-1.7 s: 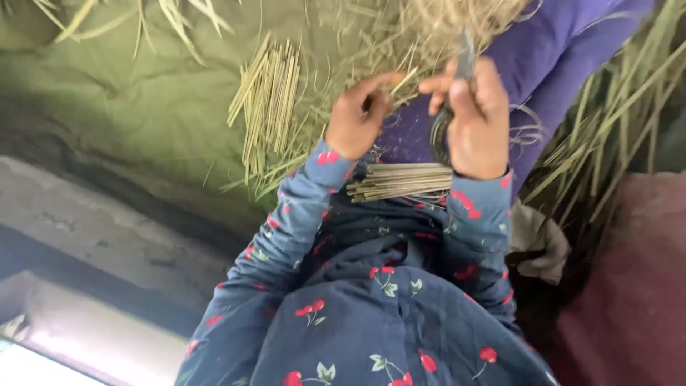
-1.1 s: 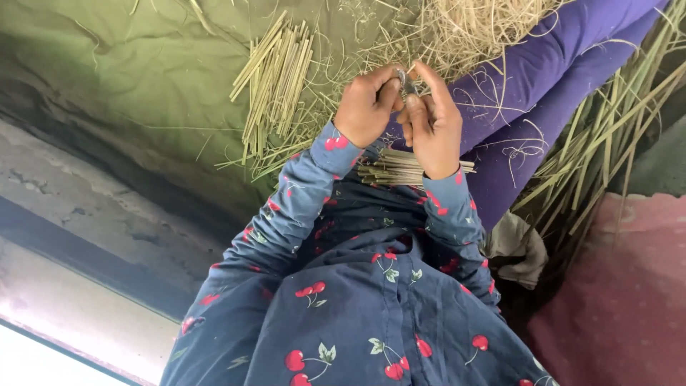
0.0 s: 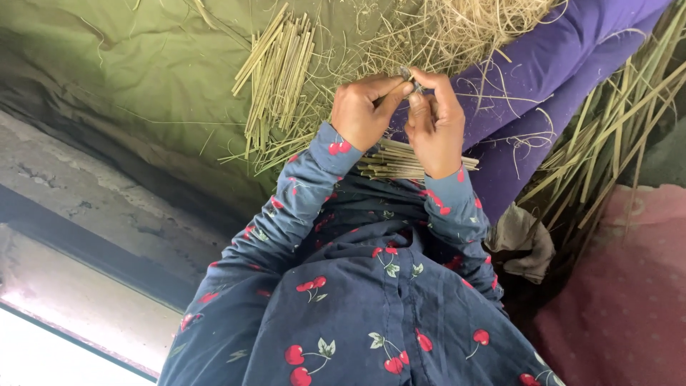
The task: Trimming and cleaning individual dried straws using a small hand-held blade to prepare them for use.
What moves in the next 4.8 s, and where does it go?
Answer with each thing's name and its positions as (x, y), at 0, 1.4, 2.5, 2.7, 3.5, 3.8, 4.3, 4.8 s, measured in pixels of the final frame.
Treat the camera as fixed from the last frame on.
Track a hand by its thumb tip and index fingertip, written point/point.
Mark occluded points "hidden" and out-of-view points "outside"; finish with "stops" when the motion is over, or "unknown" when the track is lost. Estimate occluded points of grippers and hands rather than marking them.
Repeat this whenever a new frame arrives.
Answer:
small curved knife with dark handle: (414, 86) (464, 73) (498, 91) (511, 92) (445, 112) (485, 104) (437, 102) (418, 114)
thin dried straw: hidden hidden (424, 84) (443, 88) (537, 74) (564, 64) (496, 53) (452, 55)
left hand: (407, 89)/(410, 78) (381, 126)/(366, 129) (345, 76)/(338, 84) (369, 96)/(372, 81) (420, 108)/(423, 110) (380, 89)/(359, 91) (411, 103)/(414, 108) (389, 114)/(386, 121)
right hand: (413, 96)/(410, 73) (473, 87)/(474, 94) (511, 83)/(494, 61) (518, 79)/(513, 61) (449, 107)/(431, 92) (495, 93)/(469, 80) (442, 86)/(423, 79) (412, 99)/(406, 90)

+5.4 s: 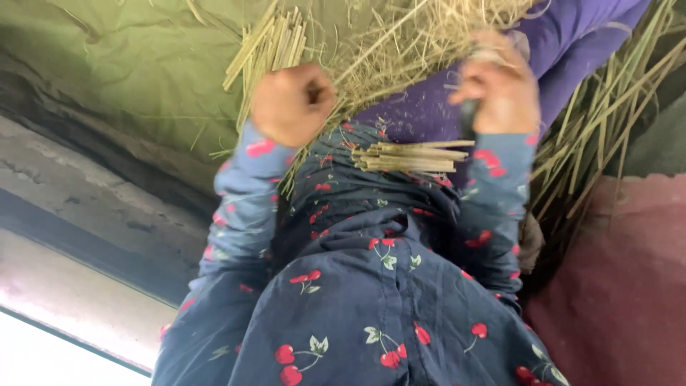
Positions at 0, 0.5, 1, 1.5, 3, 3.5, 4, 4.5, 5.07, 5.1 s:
small curved knife with dark handle: (474, 86) (392, 116) (449, 79) (462, 81) (456, 102) (418, 112) (453, 86) (409, 113) (529, 82) (529, 79)
thin dried straw: (377, 43) (418, 65) (425, 69) (431, 68) (428, 82) (425, 61) (453, 82) (447, 66) (438, 84) (438, 89)
left hand: (322, 88)/(326, 97) (370, 92)/(370, 98) (372, 108)/(369, 124) (381, 99)/(377, 103) (370, 99)/(383, 106) (383, 94)/(380, 111) (395, 119)/(401, 130) (397, 105)/(400, 113) (381, 115)/(378, 126) (382, 116)/(376, 126)
right hand: (464, 69)/(463, 95) (382, 100)/(377, 86) (445, 61)/(441, 52) (461, 58)/(469, 59) (450, 80)/(454, 69) (407, 96)/(395, 73) (456, 88)/(452, 85) (407, 115)/(399, 94) (520, 68)/(528, 63) (521, 67)/(531, 59)

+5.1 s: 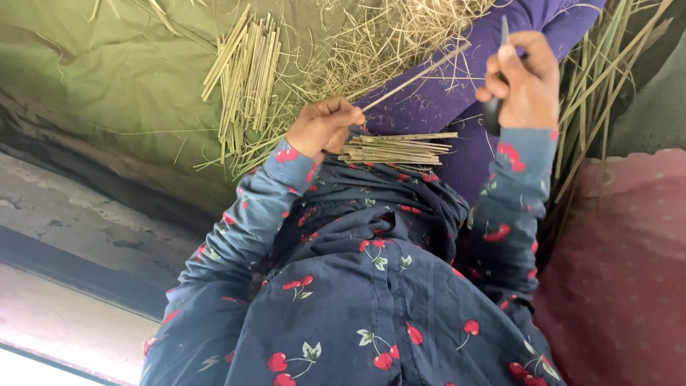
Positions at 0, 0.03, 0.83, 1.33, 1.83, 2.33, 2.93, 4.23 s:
small curved knife with dark handle: (501, 70) (500, 67) (431, 118) (393, 114) (469, 98) (409, 110) (442, 91) (383, 113)
thin dried straw: (413, 78) (413, 83) (436, 62) (418, 67) (418, 87) (412, 80) (400, 83) (419, 60)
left hand: (360, 113)/(358, 124) (361, 113)/(355, 125) (385, 114)/(394, 114) (379, 104)/(382, 116) (370, 122)/(378, 127) (370, 116)/(378, 123) (360, 118)/(362, 127) (372, 108)/(368, 123)
right hand: (490, 57)/(497, 51) (490, 55)/(500, 47) (427, 70)/(420, 74) (392, 111)/(382, 99) (469, 58)/(460, 57) (403, 100)/(394, 100) (441, 61)/(433, 56) (379, 106)/(375, 107)

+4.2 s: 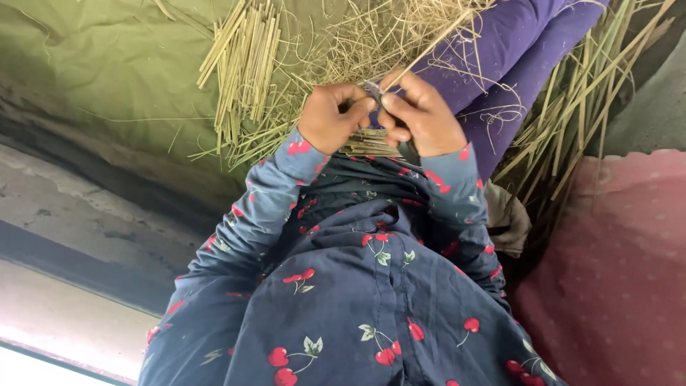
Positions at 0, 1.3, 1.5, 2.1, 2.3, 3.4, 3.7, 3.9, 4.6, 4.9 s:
small curved knife with dark handle: (386, 107) (456, 108) (482, 94) (469, 84) (441, 88) (383, 136) (381, 122) (382, 103) stops
thin dried straw: (423, 54) (422, 84) (421, 93) (411, 93) (401, 95) (390, 95) (375, 84) (371, 72) (379, 83) (381, 82)
left hand: (374, 101)/(369, 117) (369, 110)/(374, 124) (358, 113)/(371, 127) (356, 124)/(352, 134) (370, 121)/(371, 117) (383, 90)/(371, 108) (374, 80)/(372, 104) (363, 72)/(373, 87) (374, 87)/(381, 103) (379, 84)/(378, 100)
right hand: (382, 100)/(378, 101) (452, 73)/(449, 71) (487, 42)/(497, 52) (465, 57)/(460, 54) (430, 72)/(430, 74) (414, 93)/(402, 75) (402, 106)/(425, 59) (369, 118)/(383, 75) (386, 109)/(399, 64) (388, 109)/(396, 67)

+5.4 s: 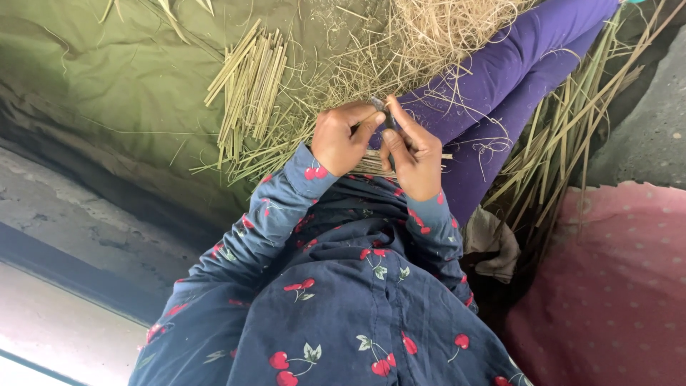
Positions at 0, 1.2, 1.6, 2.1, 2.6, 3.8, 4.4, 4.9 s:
small curved knife with dark handle: (388, 122) (390, 126) (383, 129) (380, 128) (384, 127) (446, 121) (443, 126) (407, 154)
left hand: (381, 114)/(381, 123) (361, 115)/(378, 97) (365, 121)/(374, 119) (369, 124)/(371, 125) (376, 121)/(377, 120) (372, 144)/(364, 143) (379, 143)/(369, 149) (356, 80)/(372, 62)
right hand: (388, 133)/(390, 99) (389, 131)/(392, 95) (381, 136)/(381, 101) (379, 139)/(382, 99) (383, 137)/(384, 98) (443, 123)/(446, 98) (439, 126)/(442, 99) (382, 157)/(383, 162)

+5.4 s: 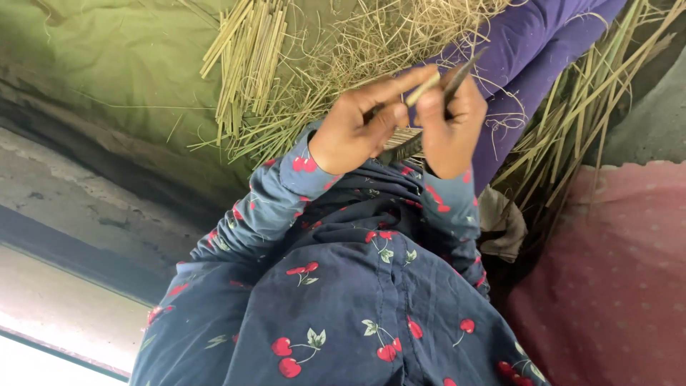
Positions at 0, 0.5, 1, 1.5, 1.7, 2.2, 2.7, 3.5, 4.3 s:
small curved knife with dark handle: (442, 102) (430, 109) (428, 109) (479, 121) (465, 130) (424, 162) (420, 126) (486, 117) (402, 108)
thick dried straw: (402, 107) (391, 136) (387, 143) (465, 124) (470, 111) (476, 88) (479, 86) (429, 11) (379, 23)
thin split straw strip: hidden hidden hidden hidden hidden (502, 106) (487, 116) (524, 91) (437, 17)
left hand: (405, 108)/(424, 68) (403, 128)/(425, 92) (403, 128)/(414, 93) (421, 167)/(424, 189) (422, 162)/(426, 186) (412, 139)/(413, 167) (398, 114)/(410, 136) (398, 60)/(423, 109) (383, 76)/(385, 92)
right hand: (426, 90)/(427, 101) (418, 94)/(411, 100) (419, 100)/(411, 117) (488, 73)/(487, 91) (469, 79)/(468, 94) (447, 122)/(417, 160) (434, 114)/(427, 145) (527, 91)/(476, 119) (398, 85)/(389, 61)

